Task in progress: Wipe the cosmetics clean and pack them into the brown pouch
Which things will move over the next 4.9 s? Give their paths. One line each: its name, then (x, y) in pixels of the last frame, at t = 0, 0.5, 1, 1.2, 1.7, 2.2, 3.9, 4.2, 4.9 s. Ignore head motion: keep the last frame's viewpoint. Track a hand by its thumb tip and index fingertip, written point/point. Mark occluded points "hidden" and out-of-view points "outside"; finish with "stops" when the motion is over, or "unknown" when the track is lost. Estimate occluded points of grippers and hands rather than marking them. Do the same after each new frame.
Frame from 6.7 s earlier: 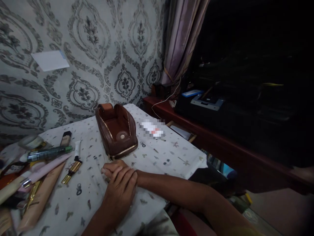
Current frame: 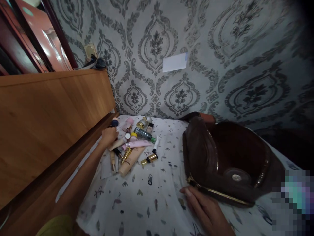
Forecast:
square gold compact with black round top: hidden hidden (113, 123) (126, 135) (155, 170) (162, 174) stops
clear green-capped bottle: (145, 135) (145, 135) (145, 135) (145, 135) (145, 135) (145, 135) (114, 132) stops
left hand: (118, 132)/(115, 132) (117, 130)/(109, 127) (118, 126)/(114, 123) (129, 141)/(127, 131) (159, 183)/(159, 160) (126, 137)/(128, 134) (114, 126)/(112, 125) (115, 133)/(113, 132) (139, 150)/(135, 145)
right hand: (186, 192)/(180, 195) (185, 190)/(180, 197) (185, 190)/(182, 201) (185, 190)/(182, 200) (159, 173)/(153, 170) (164, 173)/(155, 173) stops

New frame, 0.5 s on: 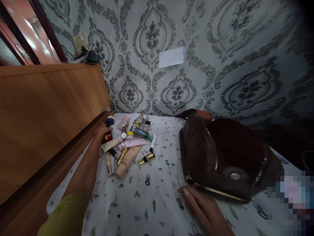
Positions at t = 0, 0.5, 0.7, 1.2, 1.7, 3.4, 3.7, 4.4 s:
square gold compact with black round top: hidden (107, 122) (122, 135) (153, 171) (160, 175) stops
clear green-capped bottle: (141, 134) (141, 134) (141, 134) (141, 134) (141, 134) (108, 131) stops
left hand: (113, 129)/(104, 126) (113, 125)/(108, 122) (125, 141)/(123, 130) (156, 184)/(156, 160) (122, 136)/(124, 133) (109, 125)/(107, 124) (110, 133)/(108, 131) (135, 150)/(131, 145)
right hand: (184, 191)/(178, 197) (184, 191)/(181, 202) (184, 192)/(181, 201) (156, 175)/(151, 171) (161, 173)/(153, 173) stops

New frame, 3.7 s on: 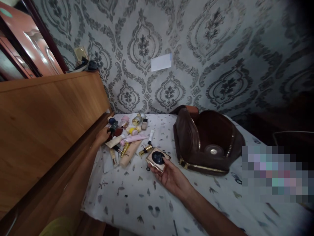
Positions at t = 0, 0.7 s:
left hand: (113, 131)/(110, 130) (137, 142)/(132, 139)

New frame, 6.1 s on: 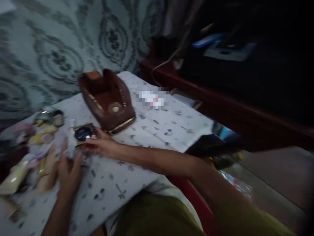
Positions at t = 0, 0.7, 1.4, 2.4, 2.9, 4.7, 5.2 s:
square gold compact with black round top: (84, 134) (75, 141) (74, 155) (81, 146) (77, 145) (73, 141) (72, 144)
white wet wipe: (72, 146) (59, 158) (62, 155) (64, 148) (62, 158) (63, 151) (66, 143)
left hand: (81, 150)/(77, 142) (57, 151)/(60, 145) (52, 152)/(65, 140) (76, 156)/(63, 138) (62, 152)/(63, 142) (65, 151)/(63, 138) (68, 153)/(64, 139)
right hand: (79, 142)/(85, 129) (78, 141)/(84, 133) (72, 151)/(78, 143) (83, 144)/(85, 138) (82, 142)/(87, 140) (80, 140)/(85, 130) (78, 139)/(83, 132)

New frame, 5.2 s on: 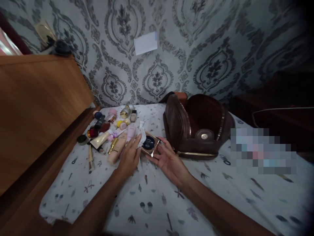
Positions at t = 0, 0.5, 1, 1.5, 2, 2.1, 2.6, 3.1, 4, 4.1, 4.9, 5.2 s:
square gold compact with black round top: (149, 144) (150, 150) (148, 141) (150, 145) (151, 152) (151, 151) (150, 148) (147, 151) (153, 150) (151, 148) (153, 141) (153, 140)
white wet wipe: (141, 139) (147, 138) (152, 153) (141, 150) (142, 147) (141, 145) (145, 143) (144, 142) (150, 139) (146, 137) (144, 138) (144, 159)
left hand: (140, 147)/(141, 135) (143, 150)/(147, 138) (144, 160)/(154, 158) (137, 154)/(143, 156) (135, 147)/(140, 142) (136, 147)/(140, 139) (143, 149)/(141, 133) (140, 148)/(144, 135) (142, 152)/(148, 139) (141, 150)/(145, 137) (142, 148)/(144, 137) (143, 149)/(145, 144)
right hand: (159, 144)/(159, 138) (157, 147)/(154, 140) (162, 142)/(159, 139) (157, 145)/(157, 141) (151, 154)/(155, 143) (151, 154)/(154, 143) (154, 150)/(154, 145) (149, 154)/(148, 146) (156, 146)/(149, 148) (155, 147)/(149, 147) (161, 141)/(153, 142) (162, 140)/(154, 142)

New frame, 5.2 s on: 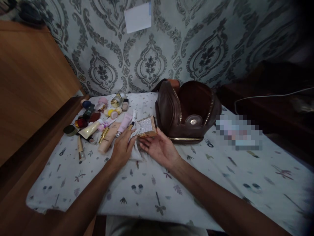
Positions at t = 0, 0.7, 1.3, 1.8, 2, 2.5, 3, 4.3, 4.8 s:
square gold compact with black round top: (146, 127) (143, 129) (143, 130) (139, 137) (138, 139) (137, 138) (137, 136) (139, 138) (139, 133)
white wet wipe: (136, 146) (136, 151) (137, 149) (132, 146) (130, 144) (127, 141) (125, 143) (129, 138) (126, 137)
left hand: (135, 136)/(137, 132) (138, 137)/(136, 145) (140, 140)/(138, 144) (135, 136)/(134, 137) (132, 134)/(131, 134) (128, 132)/(126, 132) (126, 129)/(124, 129) (133, 135)/(133, 132) (130, 134)/(127, 131)
right hand: (154, 127)/(147, 130) (149, 133)/(147, 131) (144, 137)/(143, 126) (140, 141)/(139, 130) (138, 143)/(137, 131) (140, 142)/(138, 131) (144, 139)/(140, 132) (142, 139)/(139, 132) (146, 136)/(144, 133)

